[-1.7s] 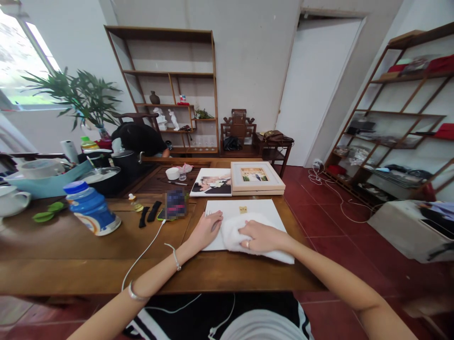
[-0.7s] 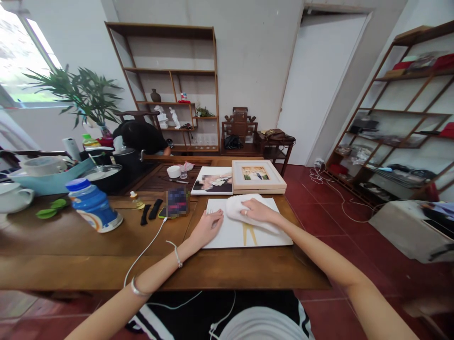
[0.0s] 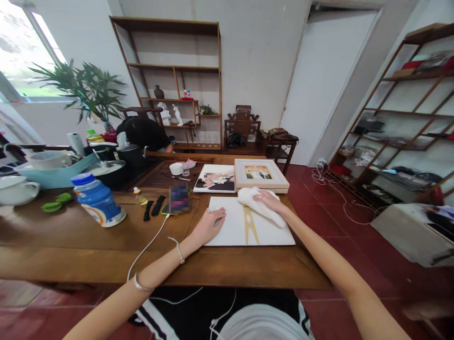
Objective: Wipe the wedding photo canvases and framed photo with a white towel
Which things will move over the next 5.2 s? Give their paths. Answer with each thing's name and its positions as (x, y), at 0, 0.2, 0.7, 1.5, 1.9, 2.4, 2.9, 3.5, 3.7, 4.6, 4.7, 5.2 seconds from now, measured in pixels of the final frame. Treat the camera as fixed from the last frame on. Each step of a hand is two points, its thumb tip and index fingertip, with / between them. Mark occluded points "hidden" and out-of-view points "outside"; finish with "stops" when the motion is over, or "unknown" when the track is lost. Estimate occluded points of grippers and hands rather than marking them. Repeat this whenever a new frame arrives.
white towel: (260, 205) (279, 211) (288, 223) (287, 222) (288, 220) (254, 225) (313, 222) (284, 241) (286, 224) (280, 231) stops
dark bride photo canvas with white back: (246, 220) (247, 220) (247, 220) (247, 219) (246, 216) (245, 222) (260, 197) (236, 238) (230, 239) (216, 236) (216, 236) (215, 232)
left hand: (224, 219)/(230, 219) (224, 219)/(230, 219) (215, 209)/(212, 199) (216, 208)/(212, 200) (208, 199)/(206, 195) (196, 192)/(204, 192) (219, 215)/(217, 199) (213, 282)/(214, 282) (206, 285)/(207, 287) (205, 272)/(202, 264) (204, 270)/(201, 261) (204, 267)/(201, 260)
right hand: (256, 197)/(253, 199) (275, 204)/(270, 205) (282, 216)/(277, 213) (279, 215)/(278, 221) (280, 216)/(279, 220) (255, 249)/(251, 251) (284, 227)/(288, 222) (268, 220)/(264, 216) (280, 216)/(280, 211) (225, 190)/(223, 182) (220, 193)/(217, 180) (218, 192)/(215, 181)

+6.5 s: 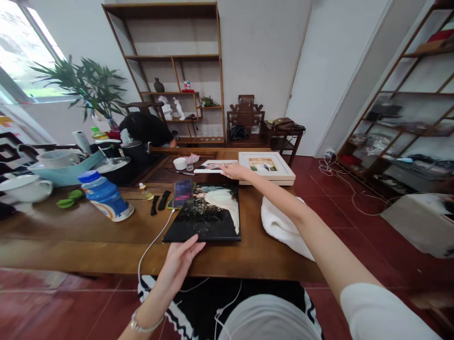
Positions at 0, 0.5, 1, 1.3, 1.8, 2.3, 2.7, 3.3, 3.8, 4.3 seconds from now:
dark bride photo canvas with white back: (209, 210) (213, 194) (213, 189) (214, 186) (215, 184) (219, 184) stops
light couple portrait canvas: (216, 167) (214, 166) (215, 170) (216, 170) (218, 168) (230, 167) stops
left hand: (197, 237)/(190, 232) (208, 209)/(203, 208) (215, 190)/(208, 191) (216, 184)/(214, 182) (216, 181)/(215, 179) (215, 184)/(217, 183) (217, 181)/(219, 184) (244, 173)/(241, 183) (248, 175)/(241, 176) unknown
right hand: (222, 174)/(218, 168) (226, 170)/(212, 166) (226, 178)/(215, 174) (224, 180)/(215, 175) (224, 182)/(216, 174) (246, 163)/(244, 157) (284, 172)/(288, 172) unknown

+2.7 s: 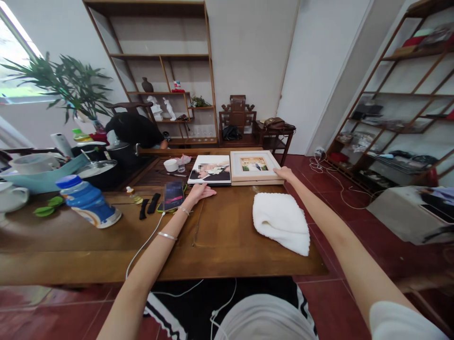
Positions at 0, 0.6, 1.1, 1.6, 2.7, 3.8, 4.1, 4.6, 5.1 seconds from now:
white towel: (281, 221) (281, 221) (281, 221) (281, 221) (281, 221) (289, 190) (275, 201) (278, 189) (272, 201)
wood-framed wedding photo: (255, 164) (255, 165) (256, 163) (256, 158) (212, 200) (244, 224) stops
left hand: (209, 181)/(211, 185) (236, 173)/(234, 183) (239, 175)/(233, 176) unknown

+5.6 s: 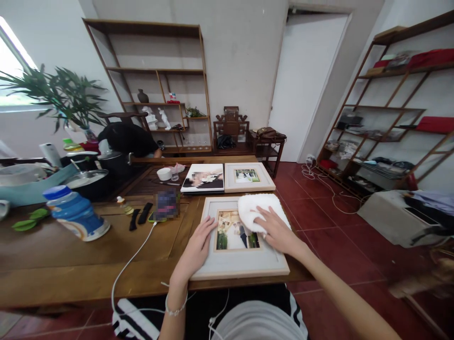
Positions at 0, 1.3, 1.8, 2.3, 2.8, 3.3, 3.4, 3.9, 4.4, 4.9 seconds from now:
white towel: (262, 212) (265, 219) (260, 205) (264, 231) (261, 202) (271, 248) (268, 244) (255, 206) (260, 229) (260, 219)
right hand: (269, 233)/(252, 225) (265, 241)/(249, 235) (257, 218)/(247, 210) (263, 253)/(247, 248) (253, 213)/(245, 202) (278, 270)/(258, 272) (281, 266)/(259, 266) (259, 226)/(242, 221) (270, 253)/(248, 247) (265, 239)/(245, 235)

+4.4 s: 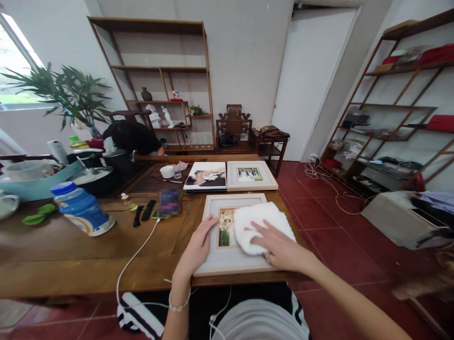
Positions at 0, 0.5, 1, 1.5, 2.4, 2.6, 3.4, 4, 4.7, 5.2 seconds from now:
white towel: (262, 228) (263, 218) (262, 211) (257, 247) (256, 234) (253, 253) (255, 240) (257, 197) (257, 206) (254, 239)
right hand: (273, 252)/(251, 245) (267, 238)/(248, 234) (265, 235)/(246, 223) (264, 272)/(238, 268) (259, 257)/(238, 252) (264, 283)/(242, 276) (258, 263)/(238, 260) (256, 215)/(242, 208) (261, 225)/(242, 220) (270, 256)/(246, 254)

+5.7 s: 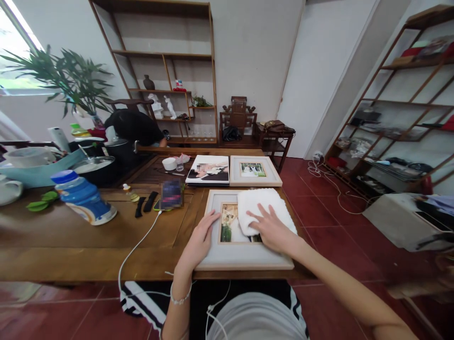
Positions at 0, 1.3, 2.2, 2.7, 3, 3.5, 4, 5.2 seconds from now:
white towel: (265, 212) (259, 208) (267, 195) (265, 238) (266, 197) (269, 246) (262, 192) (264, 226)
right hand: (269, 233)/(250, 229) (258, 228)/(242, 219) (271, 214)/(252, 207) (286, 259)/(261, 264) (271, 217)/(254, 211) (280, 273)/(257, 271) (262, 209)/(248, 200) (276, 249)/(258, 244)

